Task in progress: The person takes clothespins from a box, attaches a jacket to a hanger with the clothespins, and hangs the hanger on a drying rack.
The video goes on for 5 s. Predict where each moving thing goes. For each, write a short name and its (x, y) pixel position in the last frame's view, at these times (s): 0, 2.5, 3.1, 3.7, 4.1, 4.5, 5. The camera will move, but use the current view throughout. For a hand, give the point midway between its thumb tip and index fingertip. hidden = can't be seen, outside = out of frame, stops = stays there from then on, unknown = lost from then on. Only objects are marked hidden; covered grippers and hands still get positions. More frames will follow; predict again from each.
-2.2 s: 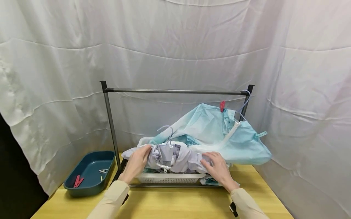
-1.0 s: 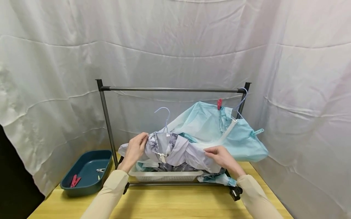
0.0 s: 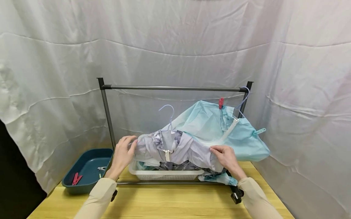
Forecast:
red clothespin: (77, 178) hidden (101, 154) (122, 143) (136, 138) (149, 135) (164, 131)
left hand: (138, 139) (94, 173) (106, 153) (126, 143) (139, 139) (150, 136) (166, 131)

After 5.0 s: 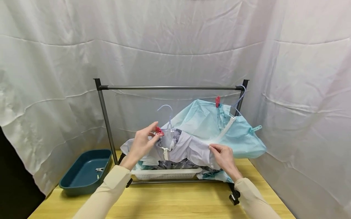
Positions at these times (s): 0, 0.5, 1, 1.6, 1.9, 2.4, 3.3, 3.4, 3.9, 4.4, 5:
red clothespin: (160, 131) (171, 131) (179, 130) (190, 131) (191, 135) (189, 137) (191, 134) (191, 134) (192, 135) stops
left hand: (162, 131) (173, 131) (181, 131) (194, 134) (194, 136) (192, 138) (180, 134) (178, 134) (166, 135) (145, 145) (122, 155)

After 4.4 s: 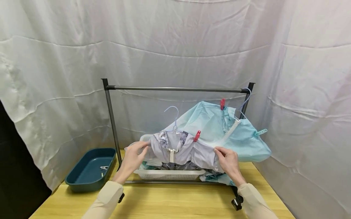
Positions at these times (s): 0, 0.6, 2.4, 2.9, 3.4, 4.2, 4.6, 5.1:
yellow clothespin: (102, 175) (102, 175) (102, 175) hidden hidden (100, 157) (106, 148) (115, 142)
left hand: (150, 145) (127, 154) unknown

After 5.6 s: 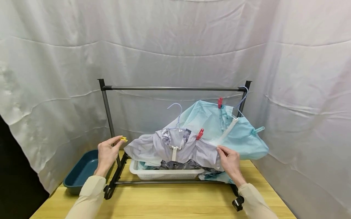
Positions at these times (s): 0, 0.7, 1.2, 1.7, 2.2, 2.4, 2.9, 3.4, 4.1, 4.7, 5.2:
lavender and white jacket: (177, 151) (177, 151) (177, 151) (177, 151) (177, 151) (177, 151) (178, 150) (188, 140) (206, 136) stops
light purple hanger: (178, 123) (178, 123) (178, 123) (178, 123) (177, 124) (177, 124) (179, 123) (202, 109) (233, 104) (232, 107) (235, 107)
red clothespin: (200, 134) (200, 134) (200, 133) (200, 133) (200, 134) (200, 134) (202, 133) (221, 125) (249, 121) (248, 125) (250, 125)
yellow clothespin: (124, 139) (144, 131) (150, 131) (155, 130) (155, 134) (155, 134) (156, 131) (177, 113) (208, 100) (210, 104) (213, 104)
left hand: (125, 139) (143, 130) (150, 128) (154, 127) (156, 131) (156, 131) (153, 128) (140, 133) (139, 152) (138, 155) (140, 160)
right hand: (217, 148) (217, 147) (217, 147) (217, 146) (218, 146) (218, 146) (220, 146) (237, 141) (261, 141) (257, 141) (253, 138)

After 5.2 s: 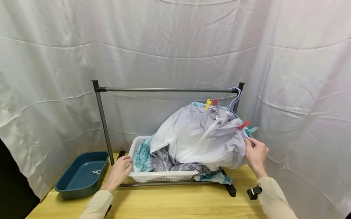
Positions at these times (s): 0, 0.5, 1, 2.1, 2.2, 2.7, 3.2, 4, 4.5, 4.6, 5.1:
turquoise and white jacket: (143, 157) (143, 157) (143, 157) (143, 157) (143, 157) (143, 157) (143, 157) (144, 150) (144, 150) (144, 148) (152, 147)
right hand: (247, 139) (248, 138) (247, 137) (175, 155) (167, 157) (158, 152) (145, 163) (135, 169) (136, 167) (137, 164) (159, 149)

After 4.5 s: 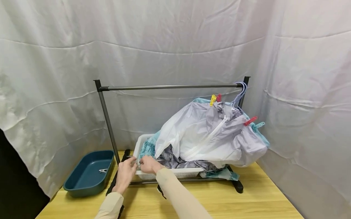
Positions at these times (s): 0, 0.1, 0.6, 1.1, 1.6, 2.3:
lavender and white jacket: (209, 134) (209, 134) (211, 134) (212, 134) (220, 134) hidden
turquoise and white jacket: (148, 149) (148, 148) (156, 146) (162, 150) (167, 141) hidden
left hand: (138, 160) (138, 160) (138, 160) (138, 158) (137, 152) unknown
right hand: (141, 166) (142, 163) (164, 147) (176, 159) (181, 152) unknown

